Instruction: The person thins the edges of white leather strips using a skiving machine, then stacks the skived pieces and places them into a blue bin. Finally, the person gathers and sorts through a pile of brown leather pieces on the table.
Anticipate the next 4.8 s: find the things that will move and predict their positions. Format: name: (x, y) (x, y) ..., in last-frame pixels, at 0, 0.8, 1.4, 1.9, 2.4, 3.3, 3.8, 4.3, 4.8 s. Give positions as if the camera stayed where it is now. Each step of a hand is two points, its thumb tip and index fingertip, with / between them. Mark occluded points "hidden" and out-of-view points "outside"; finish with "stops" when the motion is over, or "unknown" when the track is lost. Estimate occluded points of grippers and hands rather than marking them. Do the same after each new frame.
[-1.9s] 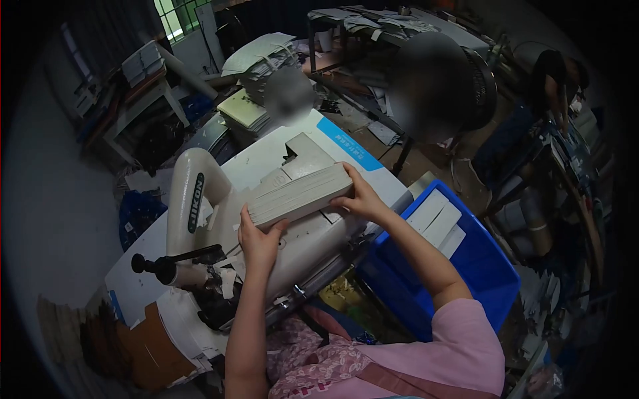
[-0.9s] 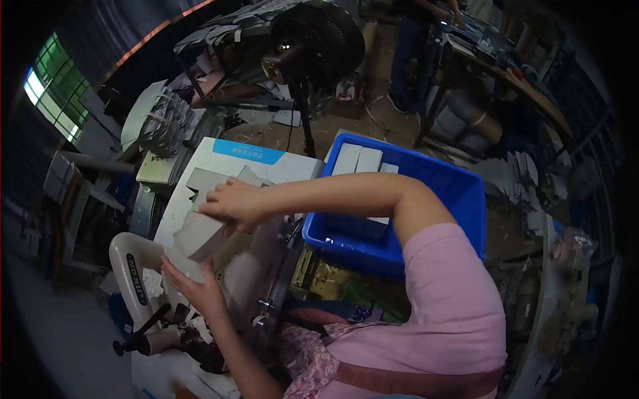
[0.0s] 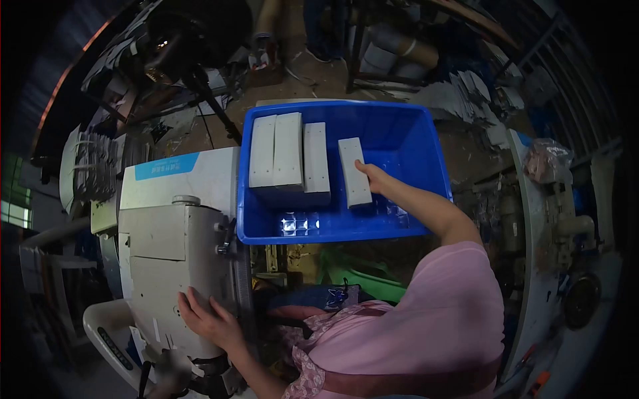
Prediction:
squared stack of white leather strips: (354, 173) (337, 173) (339, 174) (379, 197) (310, 228) (301, 232) (300, 229) hidden hidden
left hand: (210, 300)/(189, 290) (208, 296)/(187, 286) (208, 296)/(187, 287) (208, 297)/(186, 287) (207, 296)/(186, 286) (212, 298)/(180, 290) (236, 344)/(207, 341) outside outside
right hand: (354, 159)/(346, 166) (335, 164)/(329, 171) (334, 166)/(334, 171) (376, 194)/(373, 192) (305, 230)/(300, 224) (287, 231)/(286, 218) (284, 218)/(293, 220) (255, 200)/(251, 201) outside

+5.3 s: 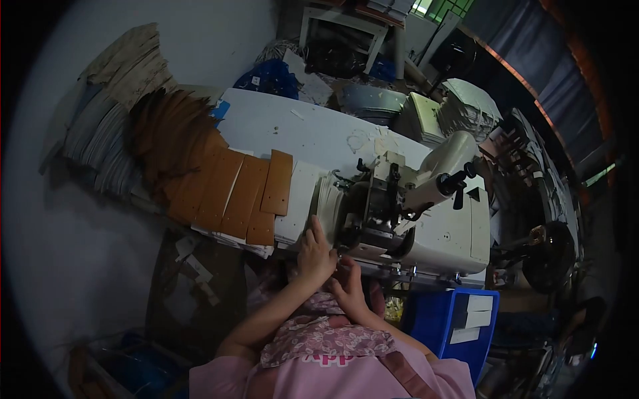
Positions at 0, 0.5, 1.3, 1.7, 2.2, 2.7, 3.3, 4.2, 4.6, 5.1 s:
small bunch of brown leather pieces: (250, 196) (250, 196) (240, 197) (243, 200) (247, 194) (242, 189) (227, 177) (281, 164) (260, 184) (253, 186)
left hand: (334, 251)/(310, 217) (332, 260)/(323, 241) (229, 221)/(205, 205) (186, 197)/(174, 195) (191, 196)/(176, 190) (226, 202)/(219, 201) (217, 189)/(219, 178) (259, 175)/(262, 165) (244, 192)/(245, 180) (244, 199)/(245, 183)
right hand: (331, 281)/(343, 258) (305, 236)/(308, 212) (260, 193)/(273, 164) (263, 184)/(283, 153) (255, 218)/(281, 181) (262, 196)/(266, 191) (284, 180)/(278, 176) (292, 179)/(276, 170) (277, 190)/(264, 185) (272, 187)/(262, 192)

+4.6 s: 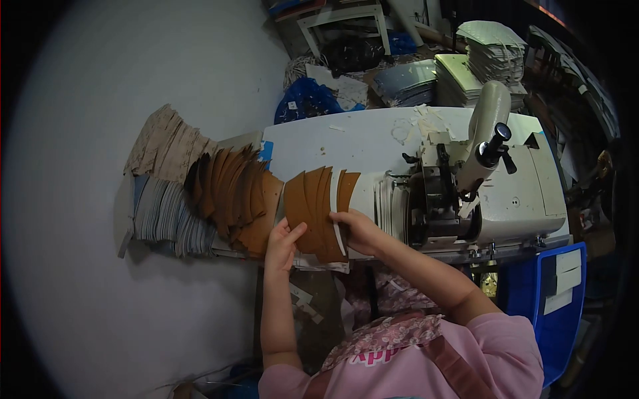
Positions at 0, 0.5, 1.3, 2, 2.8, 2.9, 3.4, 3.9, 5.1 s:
small bunch of brown leather pieces: (316, 211) (312, 215) (323, 128) (315, 99) (313, 149) stops
loose pile of white leather strips: (359, 204) (359, 204) (359, 204) (359, 204) (359, 204) (359, 204) (313, 227) (307, 230) (310, 224)
left hand: (303, 224)/(303, 212) (305, 230)/(304, 214) (308, 158)/(306, 141) (312, 110)/(308, 102) (273, 272)/(271, 268) (293, 276)/(295, 275) (306, 256)/(312, 252) (286, 261)/(294, 256) (286, 235)/(283, 234)
right hand: (330, 214)/(319, 212) (328, 211)/(323, 217) (379, 210)/(361, 198) (432, 232)/(418, 223) (321, 228)/(313, 207) (305, 220)/(297, 197) (323, 243)/(329, 211) (323, 234)/(328, 202) (301, 259)/(299, 212)

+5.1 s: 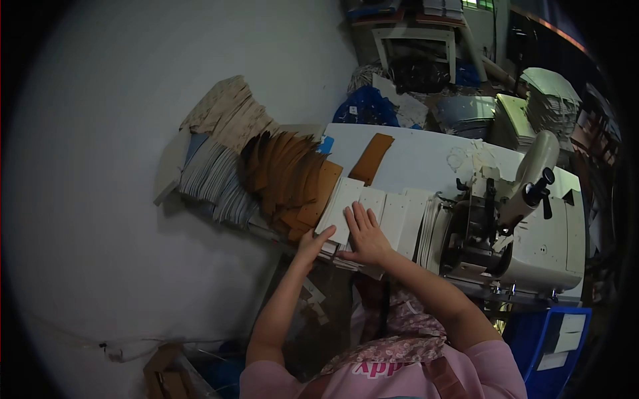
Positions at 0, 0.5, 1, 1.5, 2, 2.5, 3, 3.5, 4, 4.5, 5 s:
loose pile of white leather strips: (359, 221) (356, 219) (360, 217) (357, 224) (359, 219) (350, 215) (367, 201) (390, 221) (380, 226) (396, 219) (397, 228)
left hand: (331, 227)/(326, 226) (324, 216)/(322, 216) (326, 233)/(323, 226) (314, 201)/(335, 214) (339, 196)/(344, 203) (334, 215)/(335, 205) (346, 235)/(342, 207) (399, 251)/(373, 210) (343, 254)/(326, 247) (417, 156)/(412, 146) (425, 192)/(433, 192)
right hand: (340, 253)/(350, 208) (343, 252)/(358, 211) (376, 215)/(371, 219) (341, 188)/(339, 181) (345, 190)/(340, 176) (341, 205)/(336, 183) (352, 222)/(341, 195) (418, 228)/(411, 208) (416, 206)/(415, 194) (383, 275)/(412, 232) (397, 270)/(401, 242)

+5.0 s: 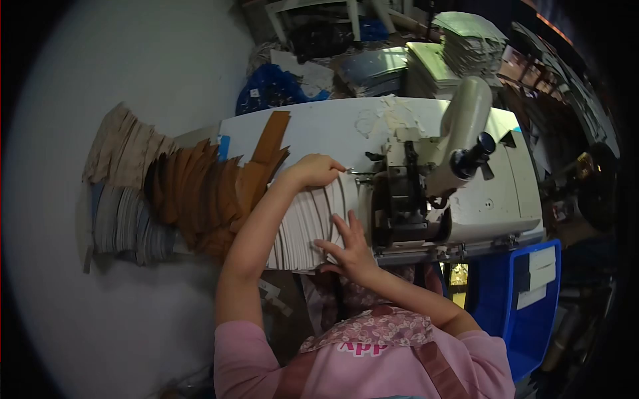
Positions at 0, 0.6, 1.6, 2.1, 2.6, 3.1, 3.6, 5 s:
loose pile of white leather strips: (313, 221) (298, 221) (318, 219) stops
white leather strip with holes: hidden hidden (313, 246) (407, 260) (409, 256) (412, 255) (416, 278) (440, 251)
left hand: (333, 174)/(343, 170) (326, 230)/(328, 218) (320, 252)/(331, 243) (407, 269)/(396, 250) (408, 258)/(407, 238) (413, 257)/(413, 236) (439, 282)/(447, 272) (436, 256)/(438, 236)
right hand: (324, 268)/(317, 242) (349, 271)/(350, 244) (346, 307)/(338, 288) (416, 270)/(415, 258) (422, 253)/(418, 243) (427, 252)/(423, 242) (460, 277)/(494, 240) (455, 244)/(446, 247)

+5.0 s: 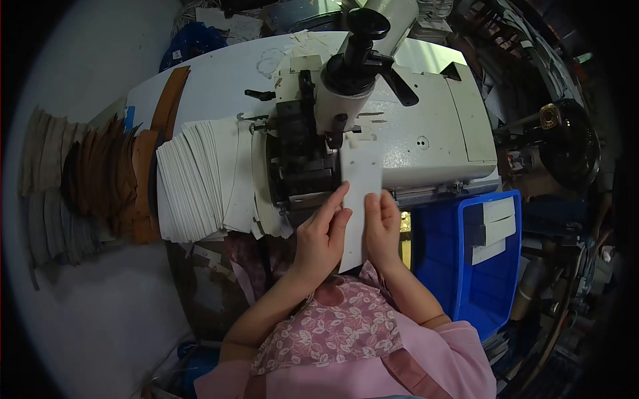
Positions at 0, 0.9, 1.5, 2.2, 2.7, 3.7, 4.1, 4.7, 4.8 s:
white leather strip with holes: (359, 202) (449, 128) (449, 128) (449, 128) (449, 128) (449, 128) hidden hidden hidden
white leather strip with holes: hidden (270, 196) (324, 213) (326, 241) (308, 216) (340, 209) (452, 147) (454, 128) (454, 128)
white leather strip with holes: hidden hidden hidden hidden hidden hidden (257, 182) (279, 203) (312, 214)
left hand: (346, 212)/(344, 186) (269, 238)/(233, 195) (317, 217)/(304, 190) (350, 238)/(353, 226) (306, 228)/(297, 198) (333, 211)/(335, 184) (252, 199)/(238, 171) (292, 239)/(239, 194) (314, 250)/(282, 198)
right hand: (373, 195)/(362, 199) (416, 156)/(418, 145) (329, 204)/(327, 199) (377, 224)/(433, 183) (319, 227)/(310, 227) (350, 210)/(336, 210) (459, 143)/(452, 150) (354, 213)/(362, 194) (322, 226)/(332, 204)

